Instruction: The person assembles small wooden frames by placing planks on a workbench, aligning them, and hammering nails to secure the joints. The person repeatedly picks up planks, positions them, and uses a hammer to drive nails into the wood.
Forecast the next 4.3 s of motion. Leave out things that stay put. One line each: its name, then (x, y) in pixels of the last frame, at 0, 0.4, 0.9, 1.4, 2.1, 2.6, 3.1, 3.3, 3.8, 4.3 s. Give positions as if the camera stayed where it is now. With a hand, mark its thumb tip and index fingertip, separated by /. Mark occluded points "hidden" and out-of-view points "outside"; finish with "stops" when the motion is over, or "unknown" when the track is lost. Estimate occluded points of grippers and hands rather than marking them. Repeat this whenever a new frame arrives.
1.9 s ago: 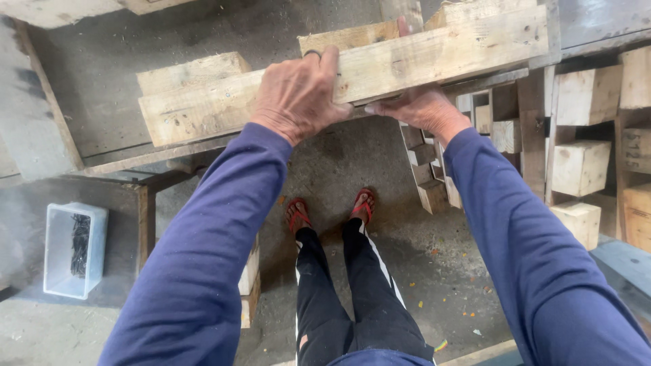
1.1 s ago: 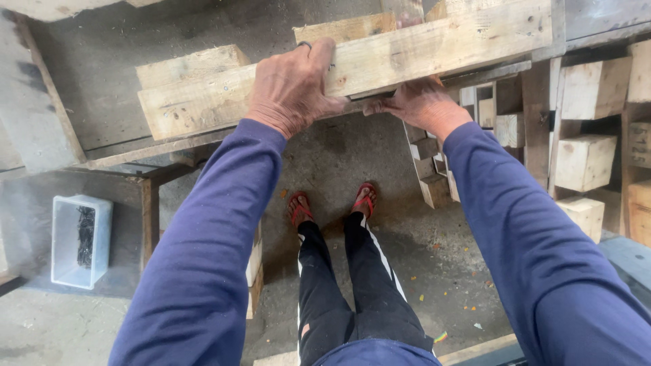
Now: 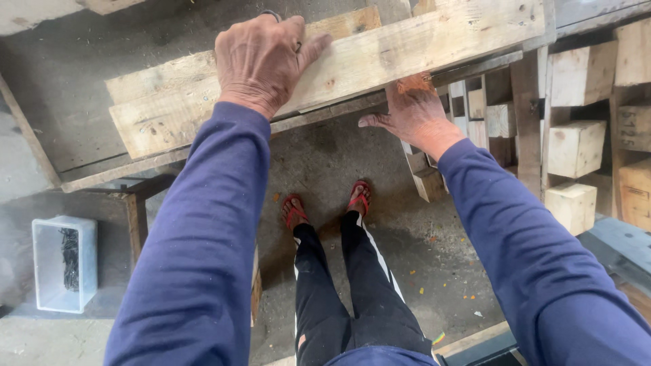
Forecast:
small bunch of nails: (297, 46) (295, 44) (297, 45) (303, 43) (304, 46) (284, 25) outside (275, 57) (336, 68) (308, 8)
left hand: (325, 45)/(281, 61) (330, 44)/(296, 47) (328, 44)/(288, 56) (333, 43)/(301, 33) (337, 44)/(297, 48) (305, 11)/outside outside (255, 17)/(263, 12) (324, 37)/(331, 57) outside/(324, 15)
right hand: (356, 127)/(392, 70) (357, 135)/(389, 79) (357, 143)/(388, 86) (250, 148)/(264, 120) (241, 128)/(257, 121) (288, 205)/(295, 156) (391, 205)/(389, 188) (528, 37)/(520, 25) outside (552, 47)/(538, 33)

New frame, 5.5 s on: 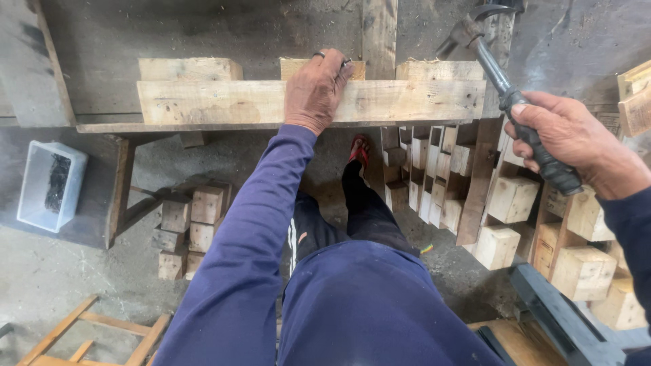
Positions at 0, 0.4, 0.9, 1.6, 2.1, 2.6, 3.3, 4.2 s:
claw hammer with black grip: (503, 91) (488, 120) (398, 212) (404, 209) (381, 198) (370, 194) (367, 190) (388, 187)
small bunch of nails: (344, 65) (337, 61) (294, 32) (328, 78) (332, 83) (338, 87) (337, 86) (348, 101)
left hand: (355, 63)/(339, 68) (354, 53)/(337, 62) (319, 33)/(309, 51) (354, 76)/(350, 72) (355, 84)/(350, 78) (360, 89)/(357, 80) (358, 89)/(356, 78) (360, 106)/(358, 97)
right hand: (514, 113)/(505, 116) (475, 166)/(475, 155) (389, 232)/(386, 225) (385, 243)/(389, 226) (371, 205)/(363, 204) (363, 197)/(354, 195) (362, 188)/(353, 187) (371, 215)/(379, 205)

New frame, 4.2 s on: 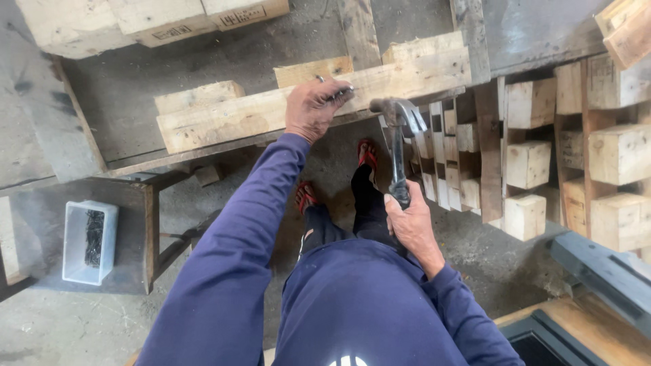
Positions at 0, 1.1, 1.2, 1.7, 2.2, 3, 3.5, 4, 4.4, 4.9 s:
claw hammer with black grip: (397, 163) (418, 165) (435, 157) (397, 154) (430, 191) (411, 136) (367, 67) (346, 82) (361, 95) (361, 172)
small bunch of nails: (342, 93) (280, 54) (281, 55) (283, 55) (272, 53) (272, 51) (237, 68) (243, 61) (230, 72) (280, 81)
left hand: (354, 95)/(350, 87) (289, 34)/(288, 33) (288, 34)/(287, 34) (286, 35)/(284, 31) (280, 37)/(274, 42) (274, 34)/(271, 32) (243, 47)/(247, 49) (247, 45)/(242, 37) (243, 55)/(241, 64) (297, 79)/(293, 79)
right hand: (387, 195)/(393, 185) (410, 207)/(407, 198) (426, 208)/(420, 194) (402, 179)/(407, 181) (428, 184)/(426, 187) (402, 174)/(406, 177) (375, 103)/(383, 114) (353, 98)/(357, 107) (369, 139)/(369, 135) (401, 180)/(393, 165)

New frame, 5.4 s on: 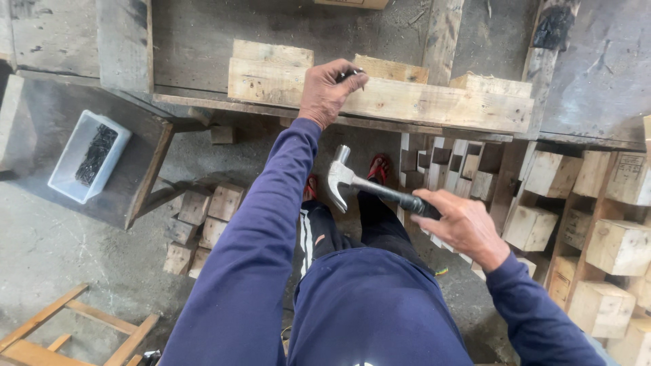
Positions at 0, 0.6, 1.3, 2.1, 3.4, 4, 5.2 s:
claw hammer with black grip: (384, 192) (413, 103) (410, 158) (443, 138) (459, 151) (606, 167) (399, 147)
small bunch of nails: (348, 74) (343, 71) (356, 84) (338, 84) (306, 43) (306, 37) (303, 37)
left hand: (366, 75)/(362, 73) (363, 69)/(359, 68) (371, 88)/(368, 80) (358, 105)/(338, 91) (315, 29)/(310, 37) (314, 25)/(308, 35) (310, 24)/(306, 28)
right hand: (417, 218)/(417, 191) (412, 127)/(414, 135) (404, 186)/(404, 193) (435, 177)/(428, 184) (453, 200)/(442, 195) (593, 180)/(554, 167) (402, 172)/(403, 184)

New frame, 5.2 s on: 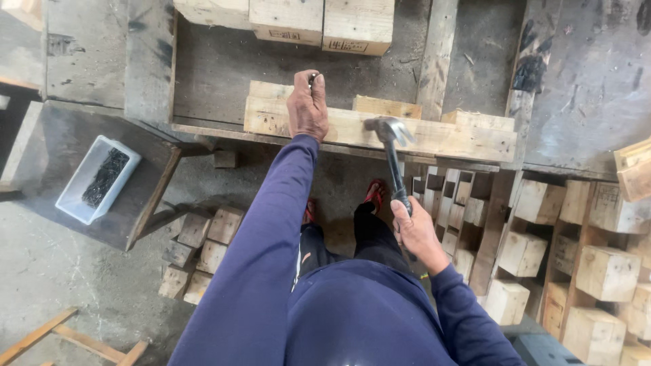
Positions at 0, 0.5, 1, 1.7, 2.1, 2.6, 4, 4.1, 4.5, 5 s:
pale wooden plank with three blocks: (378, 130) (378, 130) (378, 130) (347, 106) (554, 67) outside outside outside outside outside
claw hammer with black grip: (397, 178) (479, 94) (455, 81) stops
small bunch of nails: (311, 80) (334, 196) hidden hidden hidden (532, 107) (473, 125) hidden hidden hidden
left hand: (318, 71)/(314, 73) (324, 166)/(326, 157) (326, 127)/(329, 145) (342, 123)/(330, 103) (573, 114)/(561, 115) (560, 110)/(554, 114) (495, 125)/(487, 130) (535, 115)/(523, 115) (583, 109)/(549, 110) (590, 119)/(588, 141)
right hand: (399, 201)/(400, 212) (485, 136)/(492, 125) (426, 114)/(429, 100) (429, 154)/(448, 149) (528, 197)/(516, 203) outside/(646, 151) outside outside (639, 83)/(626, 87) (645, 103)/outside

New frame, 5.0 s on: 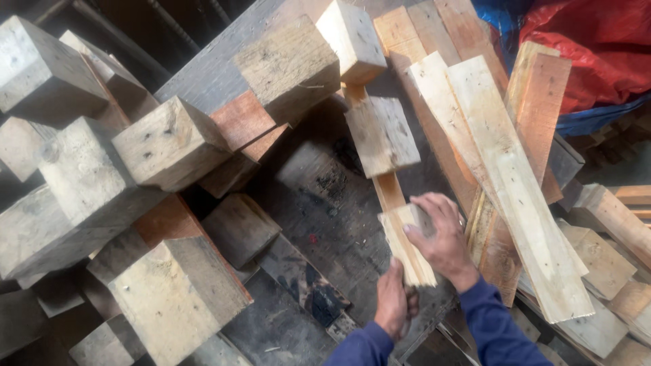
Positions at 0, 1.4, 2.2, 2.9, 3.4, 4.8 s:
left hand: (392, 257)/(411, 271) outside/(281, 359) outside outside outside outside
right hand: (408, 227)/(415, 201) (288, 347)/(281, 340) outside outside outside outside

